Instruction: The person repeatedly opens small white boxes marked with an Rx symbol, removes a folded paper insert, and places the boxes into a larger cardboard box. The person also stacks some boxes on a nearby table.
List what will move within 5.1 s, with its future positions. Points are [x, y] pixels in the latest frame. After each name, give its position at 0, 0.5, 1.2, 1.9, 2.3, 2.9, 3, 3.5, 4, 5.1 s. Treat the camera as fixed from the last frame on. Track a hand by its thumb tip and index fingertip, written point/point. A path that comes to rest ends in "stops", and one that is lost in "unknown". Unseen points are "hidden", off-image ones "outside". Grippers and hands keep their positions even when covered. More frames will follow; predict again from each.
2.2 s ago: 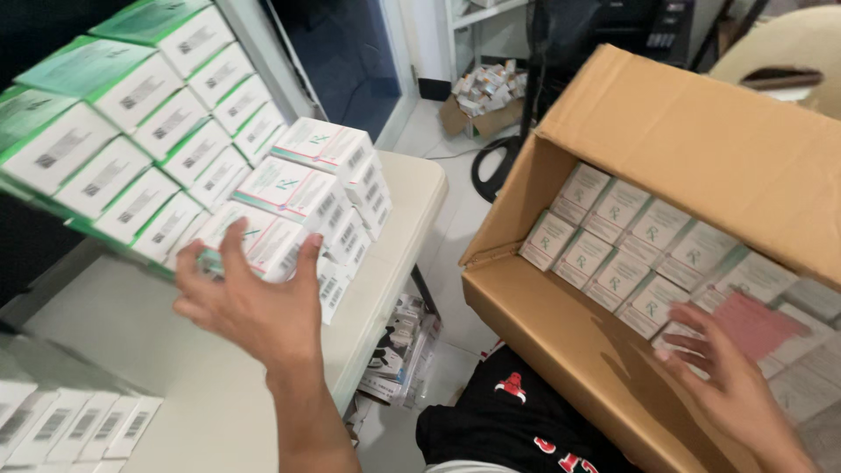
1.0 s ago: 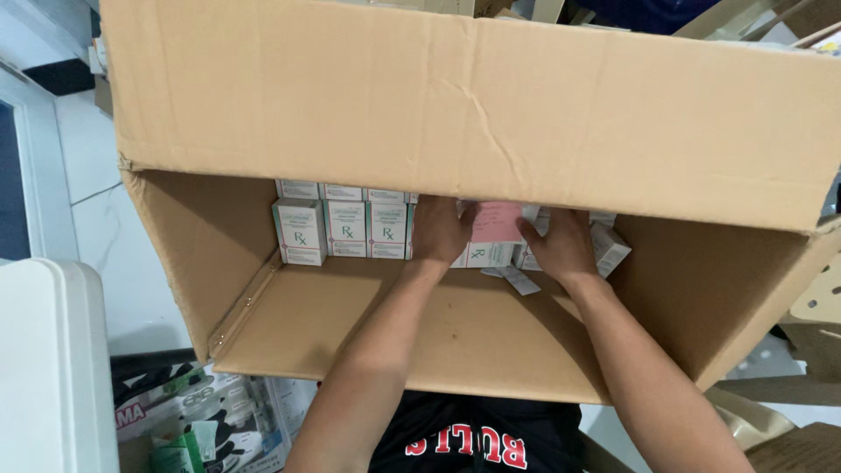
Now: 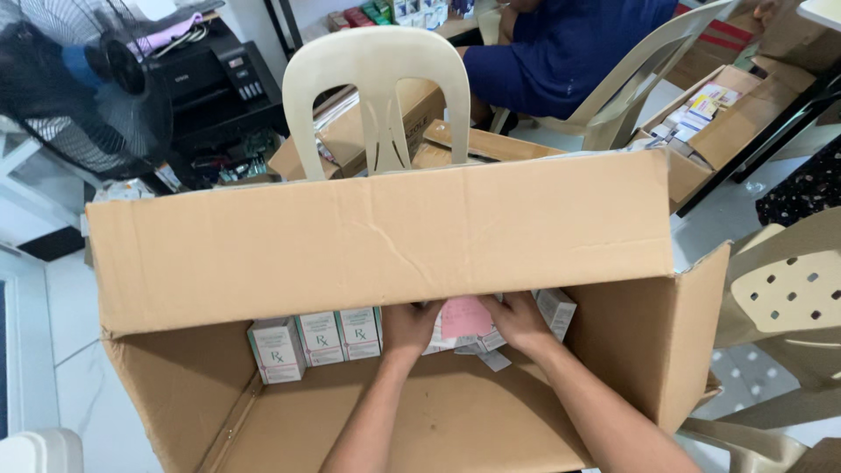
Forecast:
white Rx medicine box: [434, 323] [420, 325] [449, 331] [451, 326] [458, 321] [452, 319] stops
pink paper pad: [465, 317] [467, 322] [489, 344] stops
left hand: [444, 297]/[428, 285] [404, 285]/[391, 274] [460, 313]/[434, 285] [454, 333]/[443, 289] [473, 338]/[454, 285] [465, 327]/[437, 282] [461, 327]/[442, 285] [454, 329]/[444, 291] [458, 328]/[443, 288] [453, 320]/[432, 280]
right hand: [480, 295]/[482, 282] [479, 299]/[485, 289] [479, 305]/[480, 299] [468, 308]/[474, 294] [482, 295]/[483, 287] [473, 304]/[485, 292] [472, 307]/[483, 289] [457, 316]/[465, 297] [456, 307]/[466, 290] [461, 304]/[461, 289]

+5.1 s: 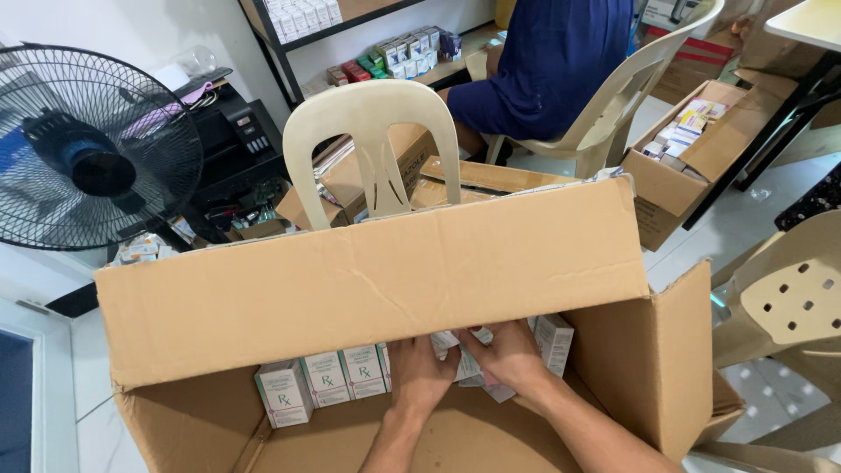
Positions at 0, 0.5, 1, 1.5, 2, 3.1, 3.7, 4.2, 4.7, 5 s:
white Rx medicine box: [448, 344] [455, 340] [452, 350] [463, 359] [456, 365] [454, 382] [454, 384] [459, 396] outside outside
left hand: [454, 348]/[429, 310] [467, 348]/[434, 311] [470, 352]/[432, 313] [463, 344]/[441, 323] [442, 337]/[430, 320] [444, 355]/[434, 337] [441, 353]/[433, 341] [447, 373]/[439, 361] outside/[393, 437] outside
right hand: [458, 332]/[457, 316] [481, 328]/[487, 312] [466, 332]/[469, 319] [479, 323]/[483, 310] [471, 338]/[471, 325] [461, 349]/[452, 336] [460, 345]/[452, 342] [475, 371]/[454, 359] [442, 404]/[422, 383] outside/[408, 444]

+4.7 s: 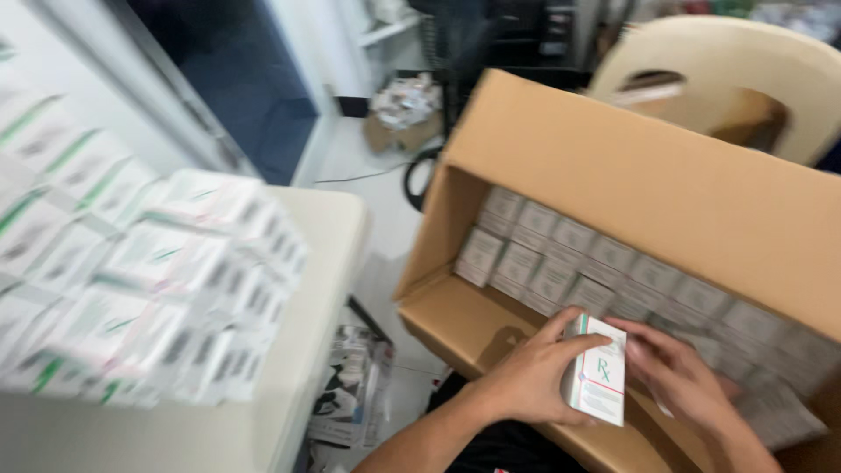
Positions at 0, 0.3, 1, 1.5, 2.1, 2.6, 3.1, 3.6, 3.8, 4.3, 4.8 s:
white Rx medicine box: [598, 371] [309, 203] [191, 208] hidden hidden hidden hidden hidden hidden hidden hidden
white Rx medicine box: hidden [679, 370] [679, 370] [659, 345] [691, 341] [660, 358] [672, 354] [676, 355] [681, 339] [673, 330] [675, 327]
left hand: [593, 432]/[606, 336] [384, 263]/[297, 199] [241, 216]/[148, 195] [635, 343]/[639, 320] [651, 329]/[659, 305] [632, 298]/[640, 279] [618, 295]/[643, 283] [614, 309]/[640, 291] [631, 336]/[633, 283] [633, 352]/[652, 291] [635, 354]/[658, 300]
right hand: [634, 352]/[614, 327] [576, 420]/[565, 359] [572, 431]/[558, 368] [653, 373]/[654, 333] [665, 360]/[680, 343] [638, 373]/[647, 343] [654, 356]/[664, 326] [656, 361]/[669, 333] [661, 353]/[674, 328] [676, 341]/[673, 320] [673, 345]/[686, 310]

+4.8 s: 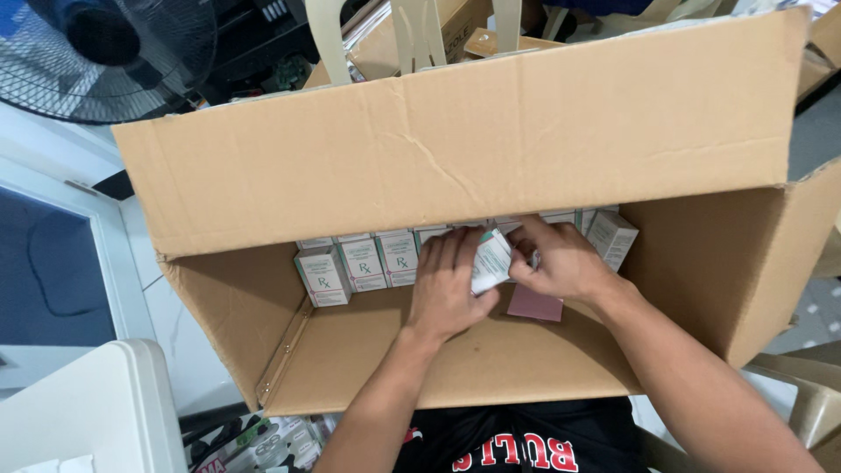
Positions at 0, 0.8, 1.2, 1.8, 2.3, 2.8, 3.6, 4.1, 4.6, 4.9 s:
white Rx medicine box: [489, 260] [479, 259] [480, 258] [489, 255] [488, 254] [485, 254] [483, 255] [484, 256] [483, 253] [491, 280]
left hand: [491, 284]/[476, 226] [488, 271]/[461, 222] [489, 271]/[463, 222] [501, 274]/[470, 224] [499, 267]/[466, 223] [498, 265]/[463, 222] [500, 266]/[463, 226] [499, 267]/[468, 227] [498, 264]/[460, 217] [507, 287]/[471, 227]
right hand: [514, 256]/[507, 216] [517, 263]/[495, 246] [500, 268]/[505, 256] [501, 260]/[501, 256] [507, 236]/[502, 242] [506, 243]/[504, 244] [501, 248]/[499, 230] [503, 248]/[506, 235] [497, 259]/[498, 241] [503, 247]/[499, 237]

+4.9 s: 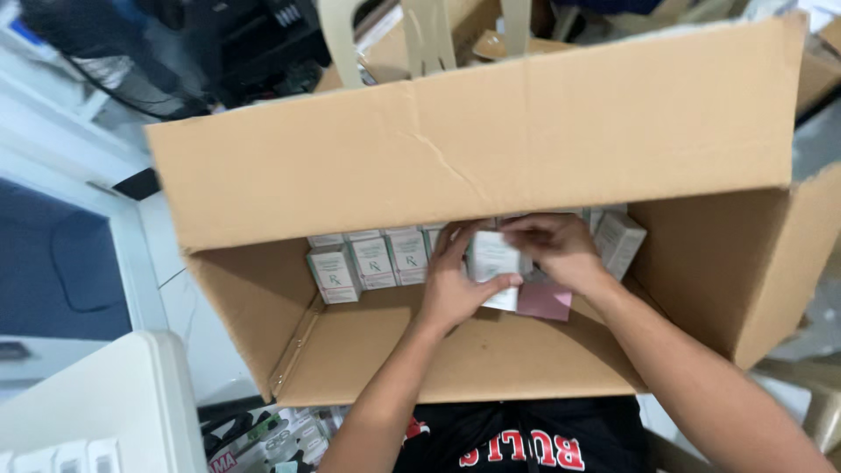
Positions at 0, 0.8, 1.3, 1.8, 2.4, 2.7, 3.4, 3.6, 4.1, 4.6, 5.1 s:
white Rx medicine box: [495, 269] [377, 347] outside outside hidden hidden hidden hidden hidden hidden hidden
white Rx medicine box: [619, 242] hidden hidden hidden [583, 284] [585, 275] [513, 269] [511, 268] [515, 263] [505, 261] [500, 259]
left hand: [512, 277]/[475, 218] [438, 375]/[383, 315] outside outside [504, 300]/[505, 252] [506, 297]/[497, 256] [515, 290]/[506, 230] [511, 288]/[513, 231] [513, 282]/[501, 227] [507, 271]/[489, 226] [506, 265]/[479, 226]
right hand: [507, 237]/[504, 227] [489, 325]/[472, 244] [450, 311]/[435, 266] [469, 309]/[463, 271] [563, 276]/[584, 228] [578, 270]/[581, 229] [534, 261]/[530, 238] [528, 265]/[527, 241] [548, 249]/[543, 223] [519, 261]/[521, 248] [519, 260]/[516, 247]

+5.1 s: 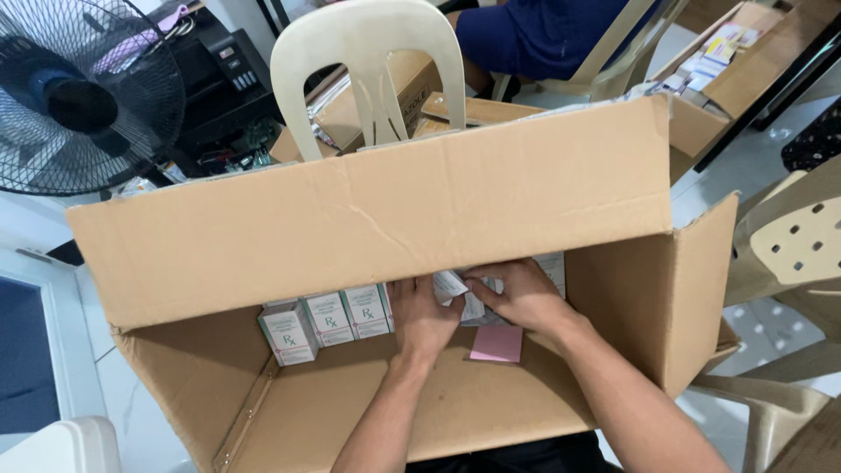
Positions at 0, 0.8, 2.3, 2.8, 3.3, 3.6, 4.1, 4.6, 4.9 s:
white Rx medicine box: [451, 286] [465, 285] [470, 292] [468, 293] [459, 296] [464, 308] [470, 297] [472, 296] [467, 303]
left hand: [459, 294]/[432, 258] [458, 305]/[456, 257] [476, 310]/[456, 258] [481, 311]/[449, 257] [488, 300]/[448, 261] [462, 274]/[452, 264] [471, 286]/[453, 269] [470, 284]/[453, 269] [459, 272]/[449, 263]
right hand: [470, 287]/[467, 276] [479, 295]/[469, 272] [484, 294]/[483, 280] [481, 291]/[482, 277] [483, 271]/[487, 257] [479, 279]/[477, 258] [476, 278]/[479, 256] [486, 268]/[486, 262] [477, 288]/[476, 262]

